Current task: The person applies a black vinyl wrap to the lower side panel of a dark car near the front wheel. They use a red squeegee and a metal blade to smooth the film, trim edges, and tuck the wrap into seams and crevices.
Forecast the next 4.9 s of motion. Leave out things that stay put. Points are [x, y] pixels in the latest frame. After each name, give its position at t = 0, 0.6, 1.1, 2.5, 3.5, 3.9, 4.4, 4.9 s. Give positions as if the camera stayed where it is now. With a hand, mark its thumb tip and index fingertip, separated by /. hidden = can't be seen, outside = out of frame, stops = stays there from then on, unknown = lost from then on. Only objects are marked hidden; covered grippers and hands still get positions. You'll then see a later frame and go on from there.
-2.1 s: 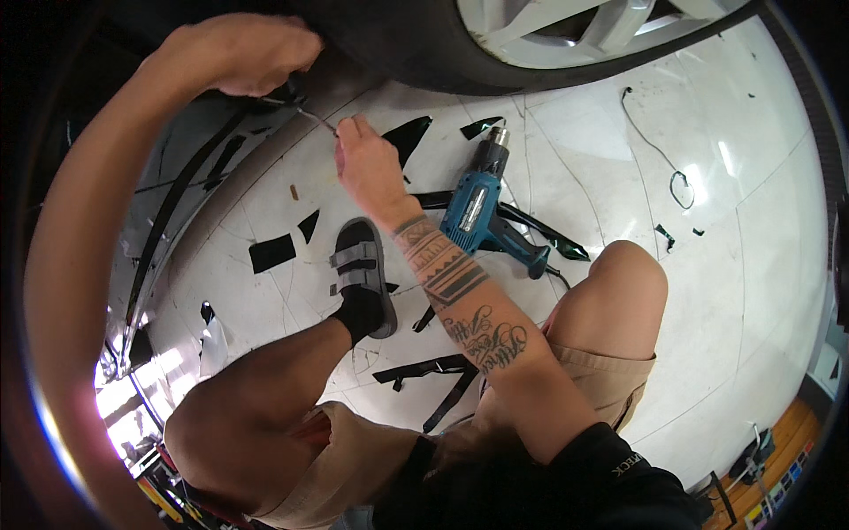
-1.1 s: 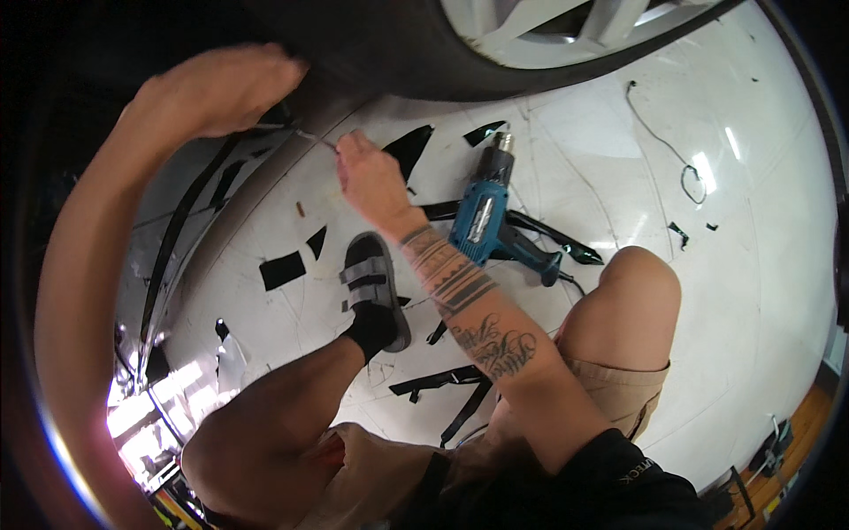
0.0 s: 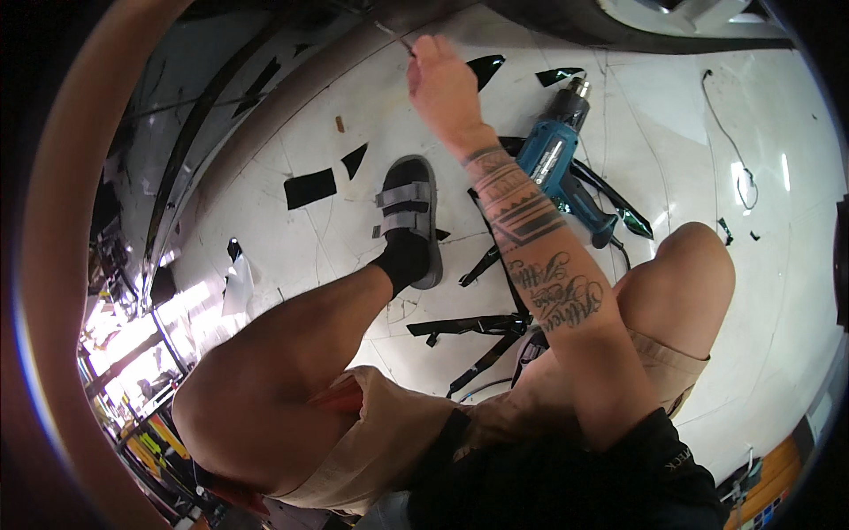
slim silver utility knife: [399, 40] [389, 37] [398, 16] [374, 35] [371, 35] [384, 14] [375, 21] [394, 25]
left hand: outside outside outside [171, 370]/[175, 373] [205, 323]/[207, 325] [218, 319]/[220, 319] [224, 324]/[225, 324] [218, 351]/[217, 351]
right hand: [411, 61]/[418, 55] [406, 59]/[411, 51] [410, 39]/[413, 30] [353, 18]/[324, 39] [341, 23]/[313, 44] [321, 20]/[326, 40] [317, 15]/[321, 28] [334, 34]/[325, 49]

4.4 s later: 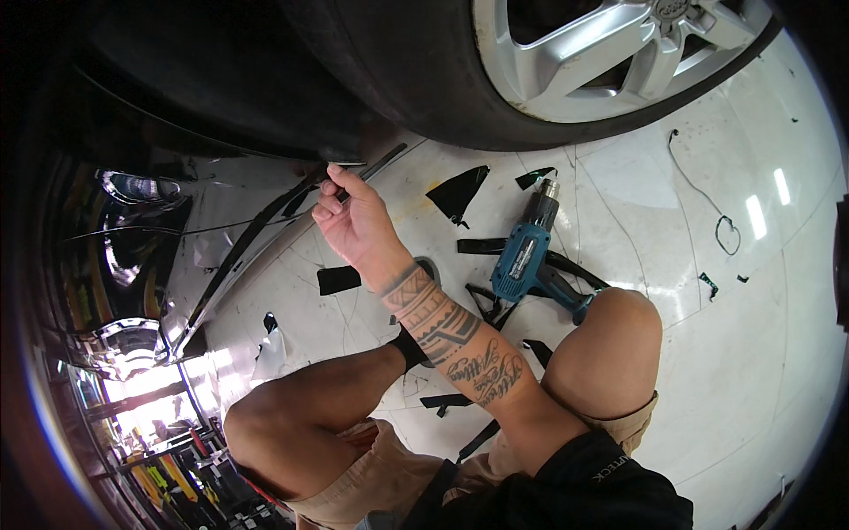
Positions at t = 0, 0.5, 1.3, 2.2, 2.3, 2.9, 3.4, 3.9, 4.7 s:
slim silver utility knife: [374, 168] [389, 167] [348, 121] [320, 114] [322, 107] [371, 109] [426, 177] [459, 137] [412, 139]
left hand: [267, 377]/[267, 378] [257, 399]/[256, 399] [206, 342]/[211, 320] [273, 229]/[320, 168] [272, 228]/[320, 167] [279, 194]/[330, 140] [325, 149]/[337, 95] [339, 149]/[357, 109] [320, 132]/[337, 110]
right hand: [334, 164]/[337, 174] [347, 176]/[342, 187] [344, 150]/[339, 147] [332, 153]/[342, 154] [331, 152]/[341, 155] [374, 137]/[370, 135] [393, 180]/[367, 201] [399, 158]/[400, 167] [372, 150]/[374, 157]

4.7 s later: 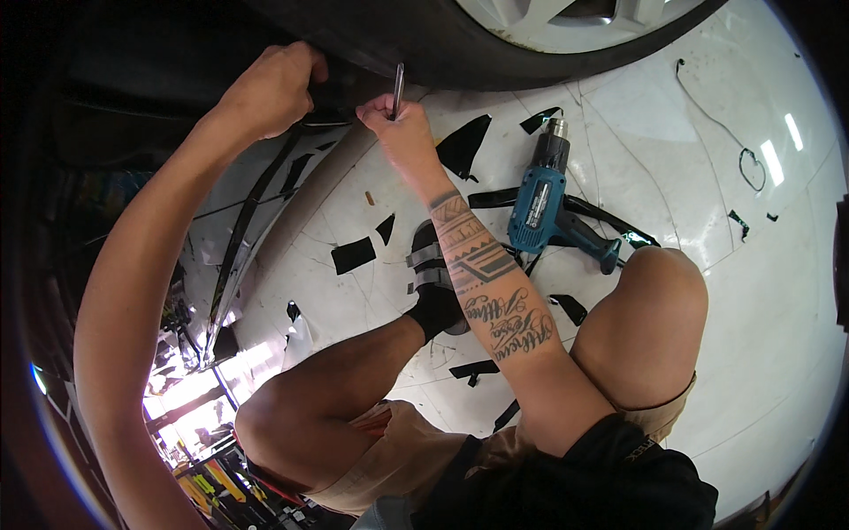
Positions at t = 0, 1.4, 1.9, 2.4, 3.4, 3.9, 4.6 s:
slim silver utility knife: [398, 93] [392, 96] [393, 96] [387, 97] [432, 120] [431, 124] [406, 127]
left hand: [297, 99]/[312, 75] [310, 116]/[310, 100] [304, 120]/[313, 95] [297, 119]/[312, 93] [308, 137]/[326, 118] [306, 143]/[339, 117] [258, 121]/[281, 99]
right hand: [358, 110]/[362, 118] [355, 119]/[361, 124] [358, 119]/[362, 122] [352, 120]/[359, 125] [405, 129]/[403, 131] [413, 130]/[407, 132] [409, 148]/[409, 145]

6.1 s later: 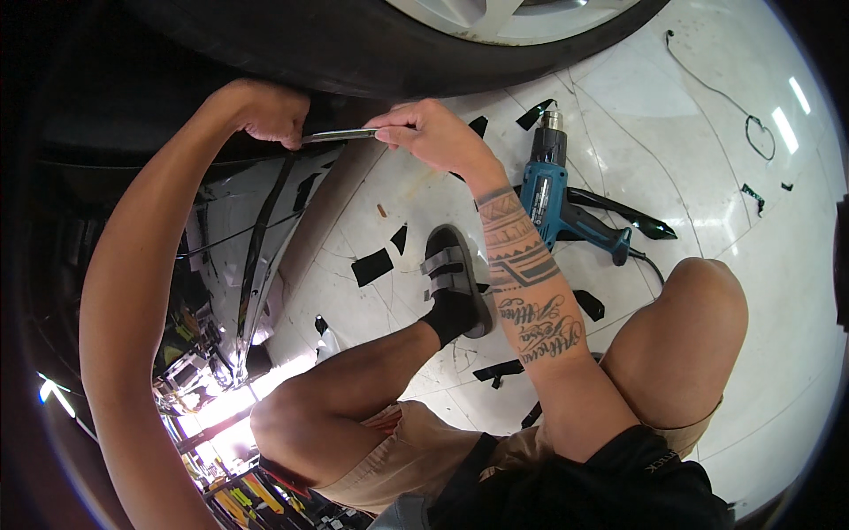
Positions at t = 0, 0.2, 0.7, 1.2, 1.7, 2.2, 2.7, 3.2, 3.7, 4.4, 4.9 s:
right hand: [376, 135]/[368, 128] [379, 134]/[369, 126] [378, 133]/[366, 125] [374, 127]/[363, 123] [378, 126]/[365, 123] [393, 128]/[375, 121] [390, 120]/[381, 114] [379, 128]/[367, 126] [379, 127]/[368, 123] [373, 127]/[363, 127] [378, 132]/[364, 127]

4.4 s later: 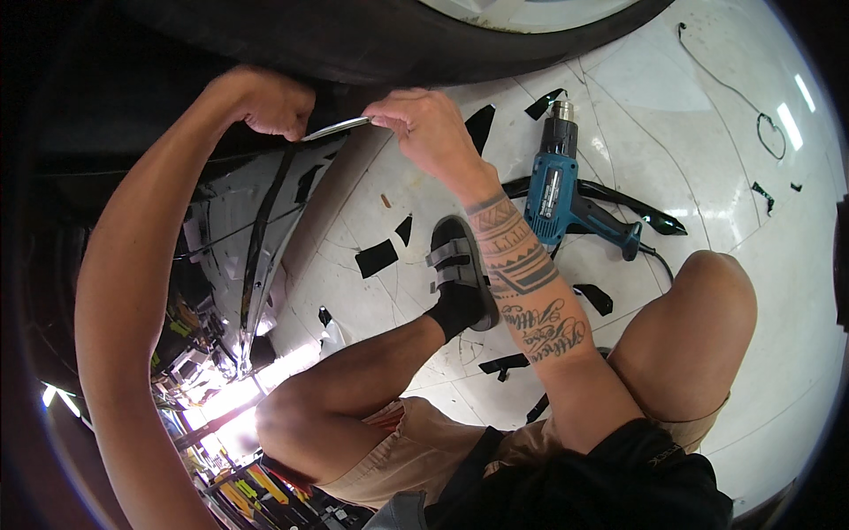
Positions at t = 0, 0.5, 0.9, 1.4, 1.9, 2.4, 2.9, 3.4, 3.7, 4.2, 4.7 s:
slim silver utility knife: [342, 126] [342, 127] [343, 124] [355, 124] [369, 123] [384, 120] [409, 113] [396, 119] [399, 118] [410, 110] [354, 140]
left hand: [287, 139]/[275, 138] [285, 135]/[269, 134] [284, 137]/[272, 138] [284, 133]/[274, 135] [285, 133]/[272, 135] [283, 132]/[273, 133] [308, 126]/[318, 103] [316, 147]/[344, 130] [321, 134]/[337, 123] [330, 139]/[343, 134] [278, 127]/[308, 103]
right hand: [378, 116]/[368, 116] [384, 121]/[369, 116] [379, 118]/[367, 112] [390, 119]/[377, 114] [406, 120]/[394, 115] [422, 118]/[409, 111] [431, 131]/[432, 127] [413, 133]/[416, 128] [419, 132]/[422, 127] [425, 126]/[430, 122] [358, 142]/[349, 130]

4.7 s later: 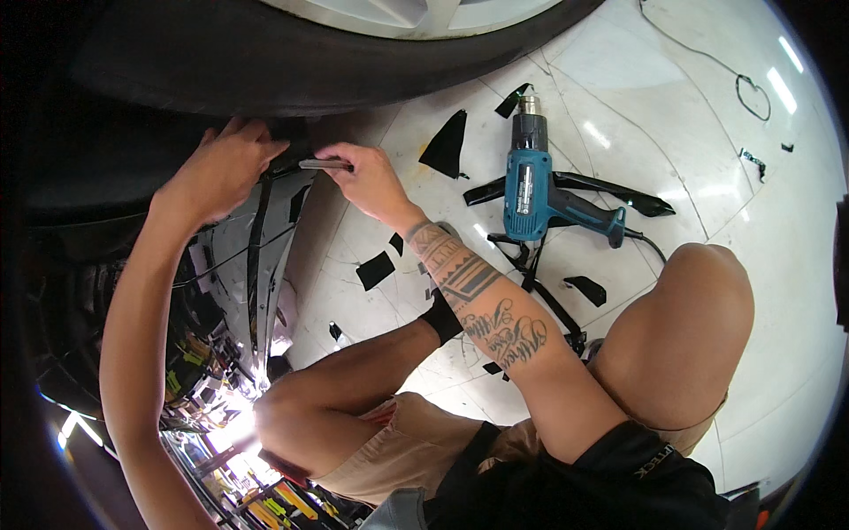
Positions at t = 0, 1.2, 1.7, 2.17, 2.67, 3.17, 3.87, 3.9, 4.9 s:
slim silver utility knife: [326, 164] [322, 166] [351, 157] [341, 167] [325, 160] [333, 154] [312, 139] [312, 138] [272, 215]
left hand: [253, 163]/[278, 137] [265, 239]/[276, 183] [245, 169]/[255, 163] [262, 171]/[262, 168] [260, 169]/[258, 172] [263, 166]/[260, 169] [272, 161]/[263, 160] [273, 164]/[263, 162] [261, 171]/[248, 168]
right hand: [330, 166]/[321, 156] [328, 150]/[336, 153] [371, 161]/[367, 155] [364, 169]/[354, 154] [350, 166]/[333, 161] [347, 164]/[342, 155] [310, 161]/[312, 158] [309, 162]/[311, 160] [296, 199]/[281, 180]

